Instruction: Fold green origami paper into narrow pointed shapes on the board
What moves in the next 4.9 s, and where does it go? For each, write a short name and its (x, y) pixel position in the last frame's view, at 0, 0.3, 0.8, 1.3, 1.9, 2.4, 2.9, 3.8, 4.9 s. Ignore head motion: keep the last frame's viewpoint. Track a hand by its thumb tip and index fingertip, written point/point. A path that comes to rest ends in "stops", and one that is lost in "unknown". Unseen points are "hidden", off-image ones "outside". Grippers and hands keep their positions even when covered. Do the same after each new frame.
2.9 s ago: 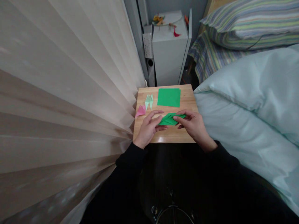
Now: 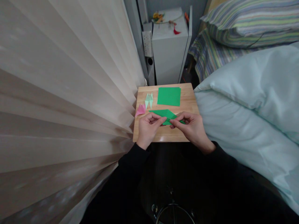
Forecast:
folded green origami paper: (167, 116) (167, 116) (167, 116) (167, 115) (165, 113) (166, 114) (166, 114) (169, 120) (170, 132)
left hand: (168, 117)/(161, 121) (168, 117)/(162, 121) (169, 118)/(162, 121) (167, 118)/(166, 115) (167, 117)/(165, 116) (168, 118)/(167, 117) (169, 118)/(166, 116) (166, 119)/(167, 116) (168, 118)/(167, 121)
right hand: (169, 121)/(174, 124) (169, 121)/(175, 124) (169, 120)/(176, 124) (168, 121)/(171, 119) (167, 122)/(169, 120) (169, 120)/(171, 120) (170, 119)/(174, 120) (169, 122)/(172, 123) (165, 122)/(167, 126)

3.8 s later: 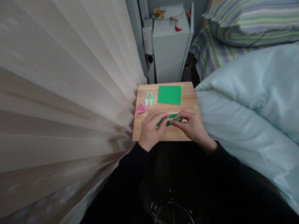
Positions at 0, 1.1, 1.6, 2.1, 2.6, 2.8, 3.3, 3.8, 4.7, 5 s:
folded green origami paper: (170, 119) (171, 131) (163, 119) (166, 123) (169, 123) (169, 124) (169, 125) (165, 121) stops
left hand: (167, 118)/(168, 115) (169, 117)/(168, 120) (166, 121)/(167, 120) (166, 124)/(167, 121) (167, 126)/(168, 128) (167, 126)/(168, 128) (167, 128)/(167, 131) (168, 122)/(170, 121) stops
right hand: (170, 120)/(173, 122) (166, 121)/(168, 125) (170, 120)/(171, 116) (171, 123)/(170, 126) (172, 125)/(171, 128) (171, 126)/(171, 129) (173, 128)/(172, 130) (168, 122)/(172, 119) (168, 120)/(172, 121) (171, 116)/(171, 120)

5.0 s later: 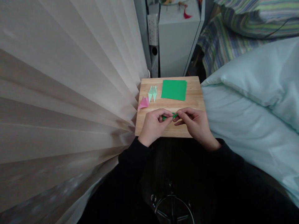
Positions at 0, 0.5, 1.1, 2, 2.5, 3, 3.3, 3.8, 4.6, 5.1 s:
folded green origami paper: (171, 116) (170, 120) (170, 126) (172, 130) stops
left hand: (172, 118)/(174, 117) (173, 118)/(174, 117) (175, 120)/(175, 121) (171, 112)/(168, 115) (173, 113)/(170, 114) (172, 112)/(169, 112) (172, 112)/(168, 113) (171, 112)/(167, 115) (174, 116)/(171, 116) (174, 116)/(171, 116)
right hand: (177, 111)/(176, 116) (174, 116)/(176, 117) (173, 117)/(175, 119) (170, 121)/(173, 119) (169, 125)/(172, 123) (170, 120)/(172, 124) (170, 120)/(172, 123) (170, 120)/(171, 124) (171, 118)/(174, 118) (169, 120)/(171, 124)

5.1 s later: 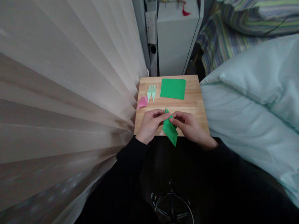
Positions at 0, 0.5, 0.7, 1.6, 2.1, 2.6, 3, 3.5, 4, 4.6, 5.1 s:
folded green origami paper: (170, 129) (169, 129) (169, 129) (167, 129) (166, 129) (167, 128) (167, 130) (166, 130) (165, 122) (162, 119) (164, 118)
left hand: (173, 115)/(169, 115) (171, 113)/(167, 116) (171, 112)/(165, 116) (170, 110)/(163, 113) (159, 104)/(156, 109) (172, 115)/(167, 118) (173, 116)/(166, 119) (167, 110)/(164, 114) (166, 111)/(161, 109) (168, 113)/(163, 113) (168, 111)/(165, 112)
right hand: (168, 119)/(170, 123) (167, 119)/(170, 124) (166, 119)/(169, 124) (164, 123)/(167, 126) (163, 126)/(167, 128) (166, 119)/(169, 122) (167, 120)/(168, 124) (164, 122)/(167, 126) (164, 124)/(167, 123) (164, 122)/(167, 124) (167, 118)/(167, 125)

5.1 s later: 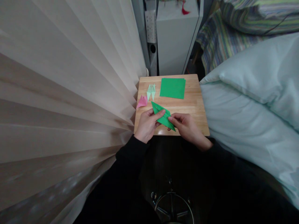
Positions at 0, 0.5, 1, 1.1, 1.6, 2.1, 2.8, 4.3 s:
folded green origami paper: (163, 117) (164, 119) (164, 122) (163, 123) (164, 125) (162, 125) (165, 109) (173, 108)
left hand: (168, 111)/(164, 112) (170, 113)/(166, 114) (170, 112)/(166, 115) (168, 111)/(164, 115) (169, 113)/(165, 117) (165, 108)/(158, 116) (166, 115)/(167, 112) (172, 112)/(164, 114)
right hand: (166, 117)/(166, 124) (166, 118)/(169, 125) (164, 122)/(169, 126) (164, 122)/(168, 127) (162, 123)/(166, 127) (162, 128)/(165, 129) (172, 118)/(168, 106) (175, 112)/(179, 115)

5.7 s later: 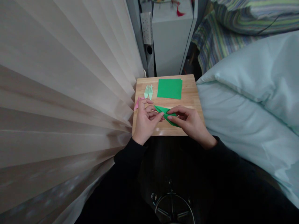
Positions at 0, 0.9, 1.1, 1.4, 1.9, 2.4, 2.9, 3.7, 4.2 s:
folded green origami paper: (168, 115) (171, 117) (172, 115) (171, 115) (172, 115) (171, 115) (170, 121) (168, 132) (166, 131)
left hand: (165, 113)/(152, 105) (167, 118)/(166, 115) (167, 119)/(166, 117) (168, 119)/(165, 117) (169, 119)/(163, 119) (170, 116)/(158, 111) (168, 112)/(166, 113) (174, 117)/(172, 120) (172, 116)/(171, 118)
right hand: (166, 118)/(167, 115) (166, 121)/(168, 121) (168, 122)/(171, 119) (168, 119)/(172, 122) (169, 119)/(175, 124) (169, 119)/(177, 116) (164, 121)/(172, 113) (171, 116)/(173, 119) (170, 116)/(171, 116)

